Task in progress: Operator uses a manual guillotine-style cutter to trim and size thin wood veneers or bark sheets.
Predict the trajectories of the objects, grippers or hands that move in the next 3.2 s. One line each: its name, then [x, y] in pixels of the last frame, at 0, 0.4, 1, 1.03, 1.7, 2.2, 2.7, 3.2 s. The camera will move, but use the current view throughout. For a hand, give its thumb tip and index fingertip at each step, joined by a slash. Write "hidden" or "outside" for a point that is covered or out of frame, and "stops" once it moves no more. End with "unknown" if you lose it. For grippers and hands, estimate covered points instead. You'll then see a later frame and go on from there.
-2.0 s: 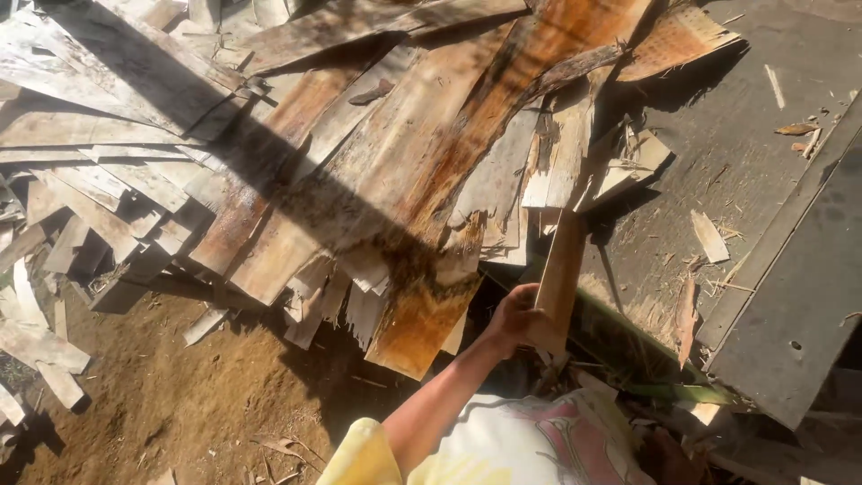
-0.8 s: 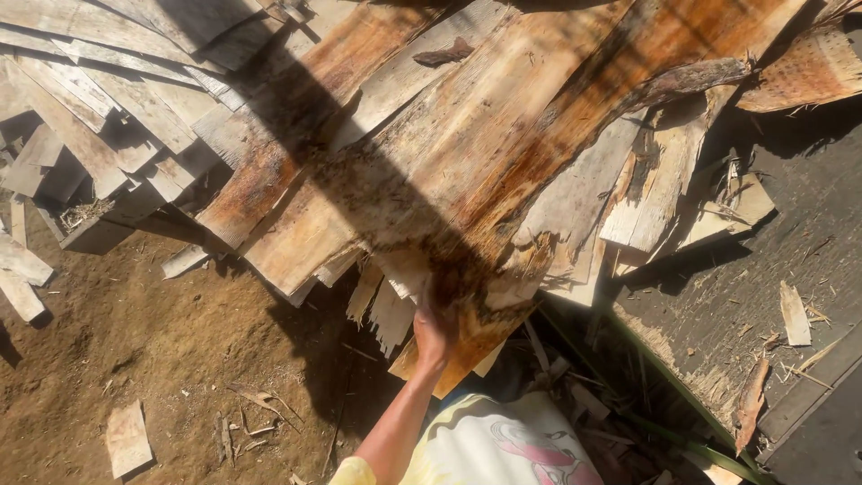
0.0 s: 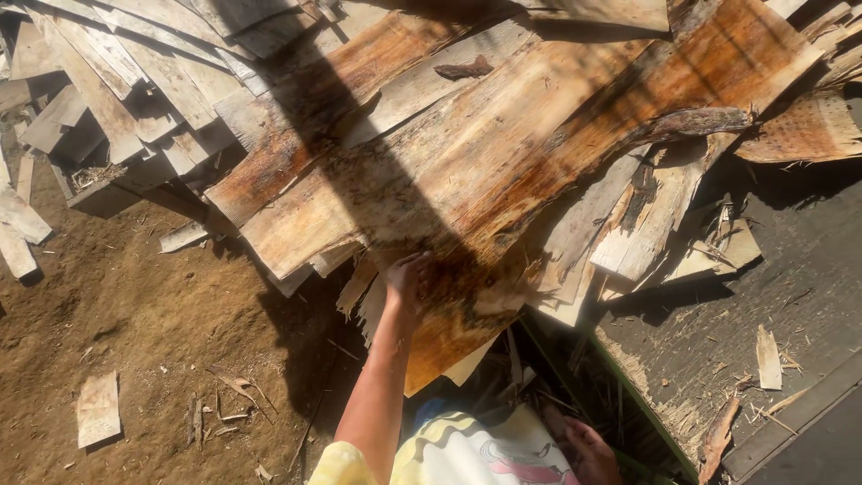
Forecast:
large orange-streaked veneer sheet: [501, 155] [536, 141] [546, 117] [545, 116] [584, 172] [608, 204] [581, 210] [518, 157]
left hand: [426, 250]/[417, 248] [460, 236]/[469, 241] [465, 206]/[473, 204] [466, 206]/[475, 205] [556, 289]/[554, 291] [609, 339]/[607, 347] [488, 380]/[496, 392] [363, 240]/[375, 238]
right hand: [569, 427]/[563, 418] [554, 367]/[552, 350] [543, 333]/[557, 304] [543, 333]/[556, 303] [641, 359]/[650, 350] [730, 392]/[755, 394] [665, 414]/[673, 405] [545, 342]/[544, 333]

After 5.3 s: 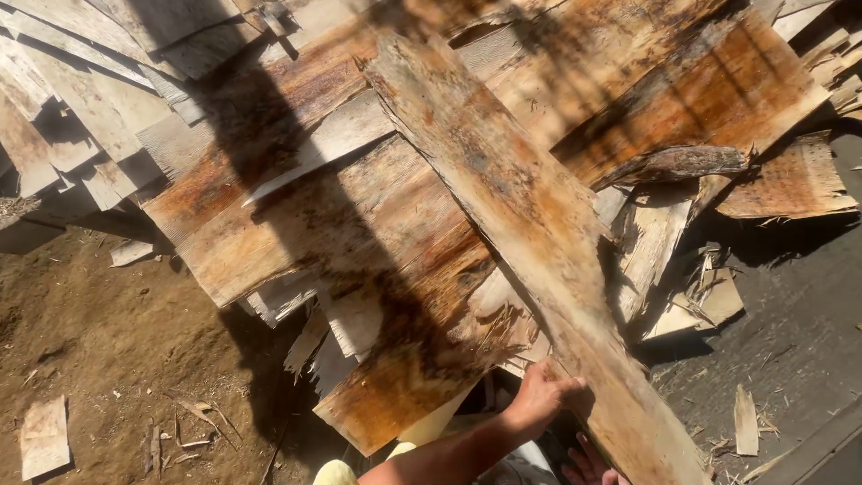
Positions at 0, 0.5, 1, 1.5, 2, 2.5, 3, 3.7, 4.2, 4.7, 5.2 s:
long mottled orange veneer strip: [532, 236] [560, 328] [527, 288] [572, 360] [664, 434] [704, 395] [710, 408] [686, 390] [684, 378] [689, 392] [658, 407]
left hand: [582, 377]/[579, 371] [519, 294]/[530, 314] [501, 302]/[511, 314] [533, 327]/[537, 338] [606, 388]/[613, 399] [663, 376]/[665, 383] [700, 433]/[699, 438] [705, 448]/[695, 451] [698, 436]/[691, 439] [716, 455]/[701, 460] [671, 460]/[661, 457]
right hand: [624, 482]/[600, 455] outside outside outside outside outside outside outside outside outside outside

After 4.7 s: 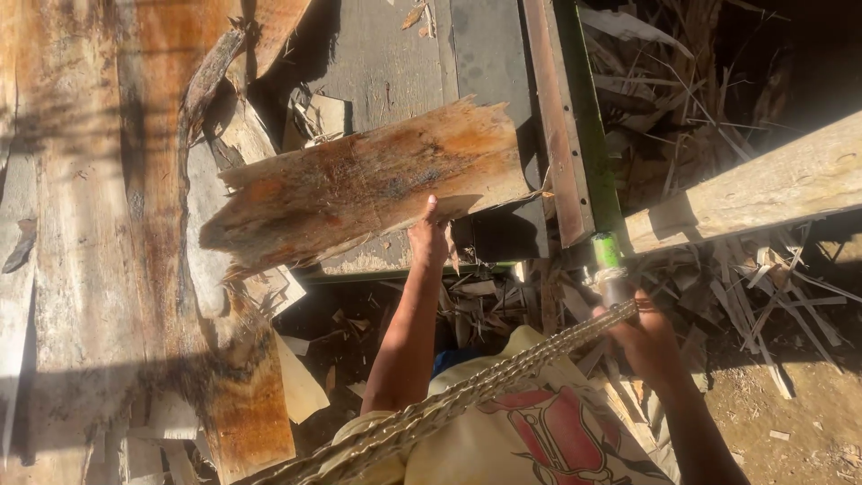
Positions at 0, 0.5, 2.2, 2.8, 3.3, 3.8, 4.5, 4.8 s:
long mottled orange veneer strip: [374, 186] [388, 212] [408, 196] [463, 199] [488, 129] [495, 115] [449, 127] [408, 146]
short pale veneer offcut: hidden hidden [659, 16] [265, 104] stops
green guillotine blade arm with handle: [570, 115] [560, 93] [560, 93] [560, 93] [557, 84] [553, 87] [543, 98] [544, 95]
left hand: [427, 195]/[442, 204] [429, 226]/[436, 229] [448, 269]/[434, 261] [448, 299]/[446, 279] [471, 218]/[468, 202] [476, 198]/[462, 183] [448, 214]/[443, 199] [408, 229]/[385, 206]
right hand: [603, 319]/[613, 308] [580, 201]/[572, 193] [718, 218]/[723, 208] [587, 201]/[599, 151] [594, 313]/[611, 286] [593, 313]/[615, 277] [573, 309]/[592, 310] [574, 309]/[608, 295]

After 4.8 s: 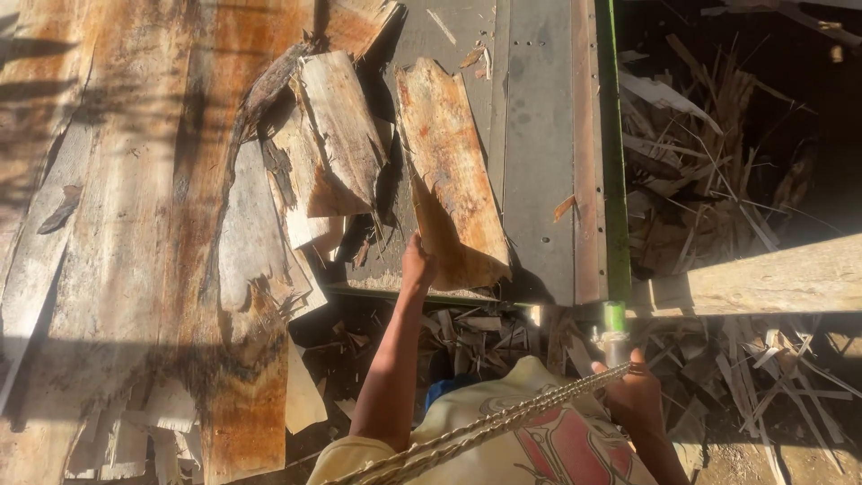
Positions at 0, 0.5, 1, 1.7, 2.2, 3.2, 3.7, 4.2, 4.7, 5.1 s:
long mottled orange veneer strip: [451, 175] [447, 163] [442, 165] [440, 187] [516, 170] [553, 173] [548, 177] [523, 192] [481, 188] [457, 212]
green guillotine blade arm with handle: [598, 151] [606, 139] [606, 140] [607, 146] [596, 145] [615, 163] [620, 172] [603, 177] [610, 179] [618, 180]
left hand: [438, 256]/[419, 229] [504, 236]/[459, 210] [491, 297]/[462, 242] [463, 285]/[459, 251] [483, 261]/[492, 258] [534, 262]/[531, 271] [536, 266]/[530, 277] [485, 280]/[482, 282] [419, 273]/[411, 276] [320, 241]/[348, 229]
right hand: [597, 366]/[632, 356] [604, 367]/[627, 373] [603, 365]/[626, 371] [606, 364]/[630, 374] [597, 361]/[617, 367] [609, 377]/[637, 352] [621, 376]/[642, 355] [589, 383]/[606, 387] [601, 390]/[619, 381] [608, 391]/[634, 380]

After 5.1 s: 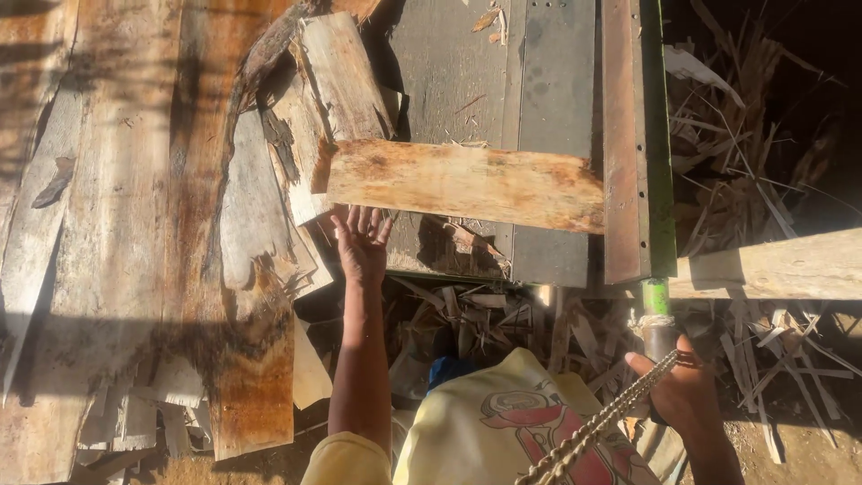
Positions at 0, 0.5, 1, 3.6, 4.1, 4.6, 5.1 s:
short pale veneer offcut: [343, 81] [343, 81] [343, 81] [343, 81] [343, 81] [277, 77] [515, 170]
green guillotine blade arm with handle: [636, 139] [641, 136] [623, 146] [625, 126] [617, 105] [609, 87] [621, 114]
left hand: [326, 219]/[353, 206] [452, 203]/[446, 203] [449, 196]/[442, 194] [362, 217]/[361, 210] [341, 171]/[347, 177] [331, 157]/[322, 155] [536, 267]/[510, 232]
right hand: [630, 354]/[655, 343] [643, 355]/[672, 333] [630, 345]/[670, 324] unknown

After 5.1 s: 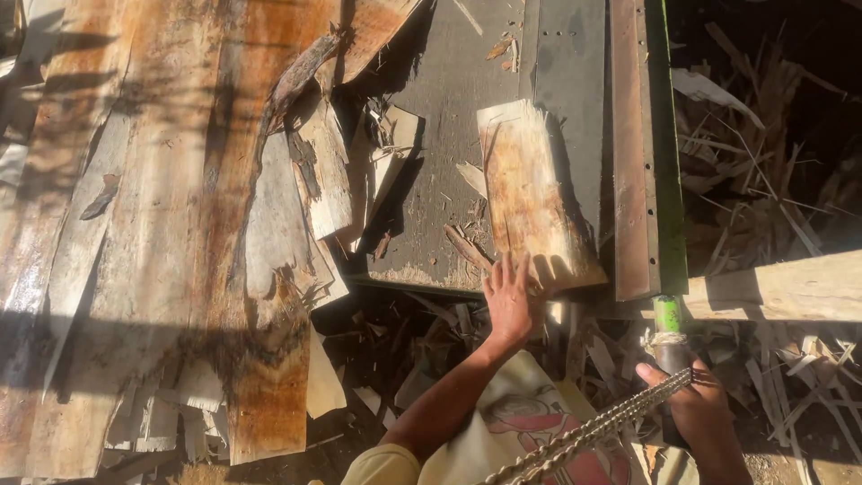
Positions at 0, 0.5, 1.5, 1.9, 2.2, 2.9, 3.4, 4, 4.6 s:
short pale veneer offcut: [536, 199] [552, 214] [560, 192] [557, 187] [552, 185] [556, 193] [515, 238] [486, 260] [544, 236]
green guillotine blade arm with handle: [645, 148] [658, 189] [613, 175] [630, 166] [600, 175] [624, 161] [647, 157] stops
left hand: [555, 292]/[531, 256] [527, 258]/[481, 238] [544, 224]/[534, 203] [542, 228]/[532, 209] [542, 231]/[533, 212] [532, 235]/[523, 218] [486, 260]/[465, 224] [432, 246]/[443, 236] [524, 272]/[529, 265]
right hand: [643, 367]/[649, 356] [643, 372]/[656, 366] [613, 382]/[634, 370] [647, 390]/[671, 375] [582, 381]/[596, 368] [615, 383]/[630, 380] [668, 385]/[623, 366] [548, 286]/[551, 286] [672, 344]/[645, 323]

